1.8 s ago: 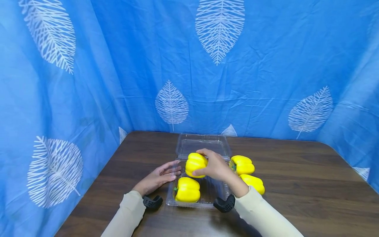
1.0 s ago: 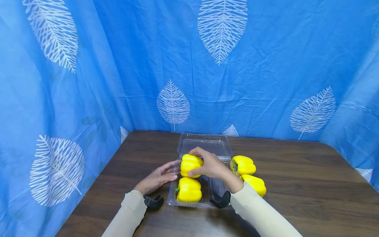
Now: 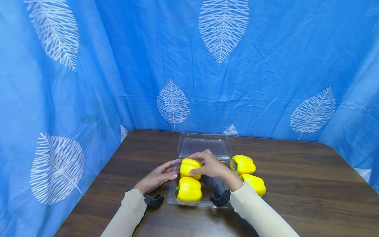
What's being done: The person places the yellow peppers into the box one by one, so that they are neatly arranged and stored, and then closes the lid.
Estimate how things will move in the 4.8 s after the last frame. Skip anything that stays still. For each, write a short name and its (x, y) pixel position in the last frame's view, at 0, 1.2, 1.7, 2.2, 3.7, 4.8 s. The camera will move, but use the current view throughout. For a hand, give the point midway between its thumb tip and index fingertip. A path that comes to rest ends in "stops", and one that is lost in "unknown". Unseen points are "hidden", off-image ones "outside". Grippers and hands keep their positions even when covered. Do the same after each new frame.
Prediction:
right hand: (191, 167) (195, 171) (195, 170) (198, 170) (227, 175) (244, 178)

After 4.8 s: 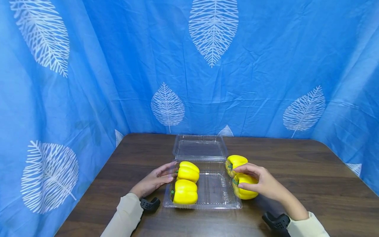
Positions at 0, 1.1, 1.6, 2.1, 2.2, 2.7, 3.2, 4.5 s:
yellow bell pepper: (245, 186) (247, 186) (249, 186) (251, 186) (252, 186) (255, 182) (255, 181) (248, 176)
right hand: (239, 178) (247, 183) (248, 185) (250, 184) (251, 183) (254, 180) (254, 179) (248, 173)

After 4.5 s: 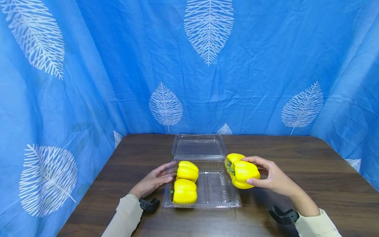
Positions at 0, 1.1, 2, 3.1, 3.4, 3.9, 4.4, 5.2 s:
yellow bell pepper: (245, 174) (234, 178) (225, 179) (218, 188) (217, 190) stops
right hand: (246, 171) (235, 175) (225, 177) (217, 186) (215, 188) (216, 189) (216, 189) (218, 186)

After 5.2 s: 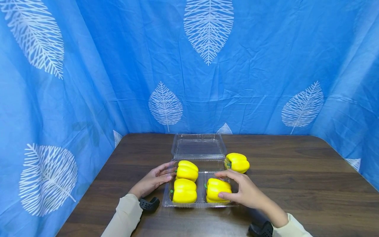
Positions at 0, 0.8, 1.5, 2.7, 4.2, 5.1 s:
right hand: (218, 186) (224, 175) (235, 163) (242, 161) (239, 162) (242, 160)

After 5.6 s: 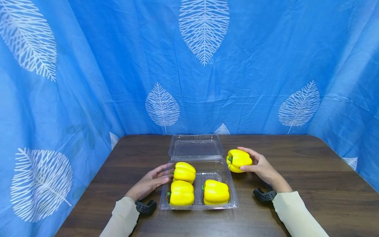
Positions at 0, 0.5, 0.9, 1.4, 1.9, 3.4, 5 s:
yellow bell pepper: (239, 161) (240, 158) (239, 158) (237, 156) (233, 157) (220, 162) (213, 167)
right hand: (241, 158) (242, 156) (241, 155) (239, 154) (235, 154) (221, 160) (213, 166)

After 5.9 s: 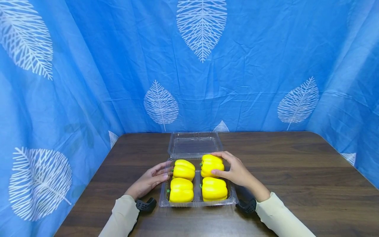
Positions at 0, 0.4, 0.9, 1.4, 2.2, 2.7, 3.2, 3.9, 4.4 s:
right hand: (213, 164) (213, 164) (212, 165) (212, 168) (217, 162) (225, 155) stops

